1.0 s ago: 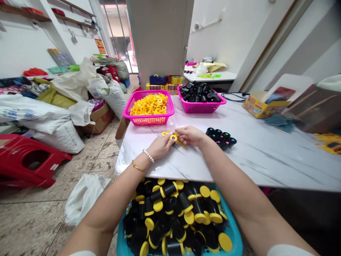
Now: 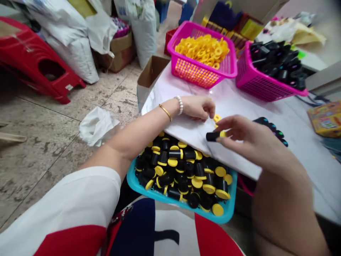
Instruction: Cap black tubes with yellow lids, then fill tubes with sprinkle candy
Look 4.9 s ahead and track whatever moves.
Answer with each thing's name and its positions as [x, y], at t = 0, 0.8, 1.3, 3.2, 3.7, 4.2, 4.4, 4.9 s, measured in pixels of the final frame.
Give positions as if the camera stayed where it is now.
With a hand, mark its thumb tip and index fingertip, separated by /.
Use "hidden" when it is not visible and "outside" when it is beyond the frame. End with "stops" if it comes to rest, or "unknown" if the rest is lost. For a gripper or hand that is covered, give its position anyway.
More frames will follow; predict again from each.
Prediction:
yellow flip lid: [212, 98] [212, 99] [210, 100] [267, 104] [225, 124] [208, 122] stops
left hand: [206, 118]/[212, 119] [214, 100]/[208, 103] [211, 103]/[204, 98] [261, 112]/[265, 104] [205, 131]/[204, 125] [206, 131]/[201, 127] [207, 131]/[201, 126] [204, 131]/[199, 126]
right hand: [216, 140]/[216, 129] [286, 152]/[291, 146] [263, 148]/[254, 147] [287, 106]/[281, 105] [231, 119]/[227, 120] [211, 113]/[215, 117] [211, 113]/[215, 118] [207, 114]/[212, 118]

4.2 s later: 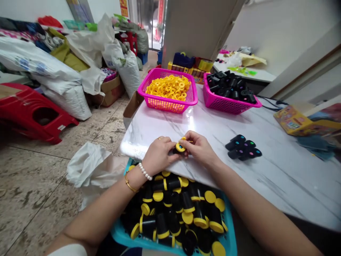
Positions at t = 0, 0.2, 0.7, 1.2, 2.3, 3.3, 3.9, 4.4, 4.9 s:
black tube: [176, 149] [175, 149] [176, 150] [181, 149] [177, 149] [180, 153] [177, 158] hidden hidden
yellow flip lid: [181, 146] [179, 147] [179, 147] [182, 143] [180, 147] [184, 148] [182, 154] hidden hidden
left hand: [182, 155]/[178, 151] [182, 155]/[177, 151] [180, 155]/[175, 151] [182, 142]/[183, 155] [180, 153]/[185, 153] [184, 155]/[186, 152] [183, 165]/[175, 161] [121, 181]/[123, 176] [124, 168]/[122, 167]
right hand: [178, 140]/[185, 142] [178, 141]/[185, 143] [176, 141]/[183, 143] [178, 139]/[183, 142] [177, 141]/[185, 145] [187, 131]/[188, 141] [185, 144]/[183, 143] [189, 140]/[188, 143] [224, 203]/[220, 208]

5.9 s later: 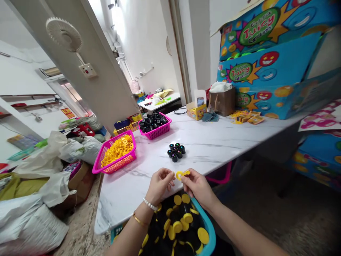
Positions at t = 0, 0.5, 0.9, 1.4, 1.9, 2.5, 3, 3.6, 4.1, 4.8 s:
black tube: hidden [172, 160] [148, 181] [146, 184] [146, 184] [140, 178] [143, 185] [145, 185] [146, 185] [123, 247]
yellow flip lid: [182, 175] [193, 183] [163, 174] [143, 183] [143, 184] [135, 173] [141, 185] [143, 185] [143, 185] [116, 251]
left hand: [176, 171]/[173, 175] [173, 163]/[170, 162] [151, 184]/[147, 177] [153, 183]/[151, 183] [152, 184]/[151, 184] [143, 173]/[147, 177] [149, 187]/[150, 184] [151, 184]/[150, 182] [151, 185]/[151, 182] outside
right hand: [181, 174]/[184, 177] [190, 181]/[194, 186] [162, 174]/[164, 174] [139, 178]/[146, 179] [139, 178]/[146, 179] [141, 172]/[145, 175] [141, 176]/[148, 180] [142, 177]/[148, 178] [141, 184]/[145, 181] [124, 248]/[121, 238]

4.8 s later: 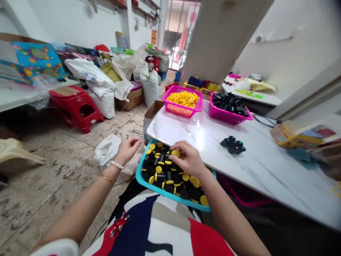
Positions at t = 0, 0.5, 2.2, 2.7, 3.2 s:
teal plastic basket of capped tubes: [173, 174] [170, 175] [111, 173] [113, 137] [155, 142]
left hand: [143, 142]/[143, 143] [140, 161]/[140, 164] [68, 174]/[69, 177] unknown
right hand: [172, 156]/[172, 150] [201, 176]/[200, 172] [150, 176]/[147, 175] [148, 162]/[147, 159] [193, 165]/[185, 155]

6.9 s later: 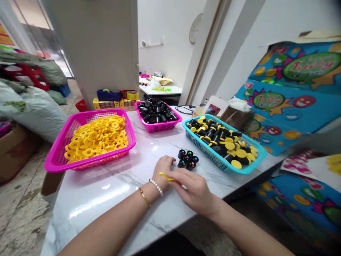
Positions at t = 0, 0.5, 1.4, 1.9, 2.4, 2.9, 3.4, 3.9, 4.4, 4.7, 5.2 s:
black tube: hidden [178, 169] [163, 179] [161, 183] [160, 183] [163, 182] [161, 182] [160, 186] [161, 185] [162, 181] [165, 183]
yellow flip lid: [166, 176] [207, 175] [173, 210] [166, 182] [164, 182] [164, 183] [165, 180] [164, 183] [165, 184] [165, 181] [170, 180]
left hand: [178, 165]/[177, 161] [178, 174]/[176, 168] [164, 186]/[165, 178] [164, 188]/[165, 180] [165, 188]/[163, 183] [165, 181]/[164, 186] [169, 187]/[167, 187] [167, 190]/[165, 190] [168, 191]/[163, 189] [170, 192]/[163, 185] [165, 196]/[165, 184]
right hand: [174, 183]/[164, 177] [212, 179]/[208, 172] [179, 213]/[171, 212] [167, 178]/[165, 175] [163, 181]/[163, 176] [163, 181]/[165, 175] [170, 174]/[170, 171] [162, 179]/[165, 180] [160, 184]/[165, 183] [163, 187]/[162, 176] [169, 183]/[170, 178]

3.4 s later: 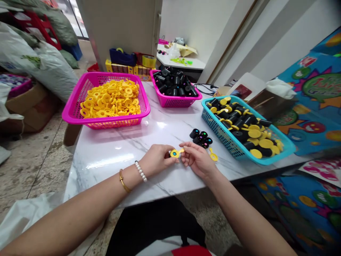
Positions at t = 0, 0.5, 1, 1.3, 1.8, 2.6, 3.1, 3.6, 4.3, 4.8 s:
black tube: hidden hidden hidden hidden hidden hidden [206, 145] [184, 160] [178, 153] [177, 155]
yellow flip lid: [213, 156] [213, 156] [213, 156] [213, 156] [213, 156] [213, 156] [214, 155] [214, 154] [186, 155] [181, 153]
left hand: [179, 159]/[176, 159] [176, 162]/[174, 161] [176, 163]/[172, 160] [178, 164]/[171, 157] [173, 166]/[174, 157] [179, 152]/[171, 153] [183, 158]/[180, 155] [187, 169]/[186, 160] [182, 160]/[177, 156] [183, 163]/[178, 155]
right hand: [182, 148]/[181, 146] [173, 151]/[176, 153] [171, 155]/[175, 155] [173, 158]/[173, 149] [180, 156]/[181, 151] [224, 159]/[221, 156] [204, 145]/[209, 147] [209, 154]/[212, 152] [186, 153]/[187, 150] [180, 147]/[184, 148]

